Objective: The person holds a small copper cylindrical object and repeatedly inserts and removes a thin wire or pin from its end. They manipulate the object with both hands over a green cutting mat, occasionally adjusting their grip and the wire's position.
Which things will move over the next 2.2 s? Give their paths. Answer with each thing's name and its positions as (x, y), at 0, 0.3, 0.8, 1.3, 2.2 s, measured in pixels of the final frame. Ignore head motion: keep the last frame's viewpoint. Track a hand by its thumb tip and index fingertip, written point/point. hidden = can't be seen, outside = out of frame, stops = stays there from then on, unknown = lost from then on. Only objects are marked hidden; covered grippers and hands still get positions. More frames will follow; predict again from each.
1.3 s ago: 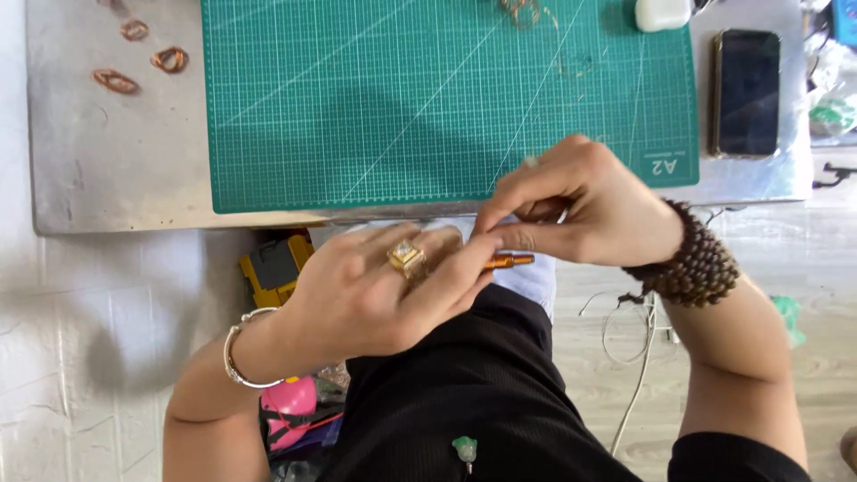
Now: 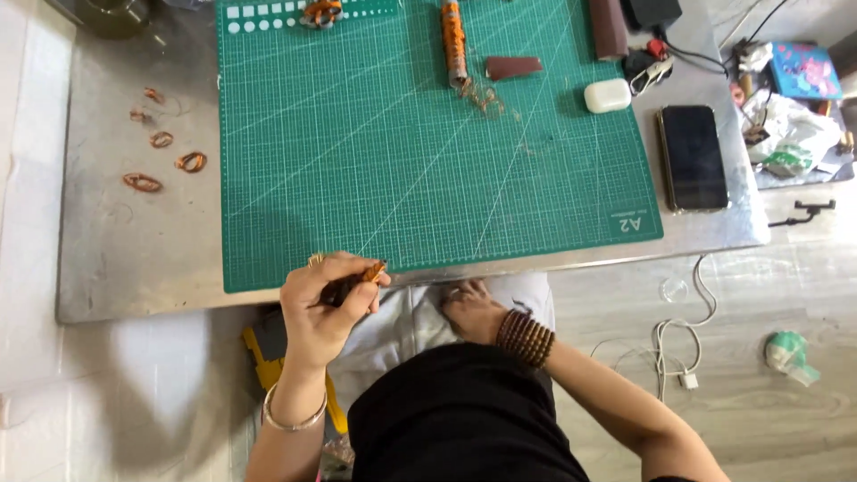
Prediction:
small copper cylindrical object: (370, 273) (376, 272) (377, 261) (379, 257) (394, 257)
left hand: (375, 281)/(376, 265) (381, 279)/(385, 263) (380, 271)/(386, 258) (380, 265)/(387, 253) (394, 264)/(400, 253)
right hand: (451, 319)/(447, 313) (445, 315)/(444, 306) (473, 327)/(486, 324) (434, 345)/(459, 345) (429, 347)/(417, 315)

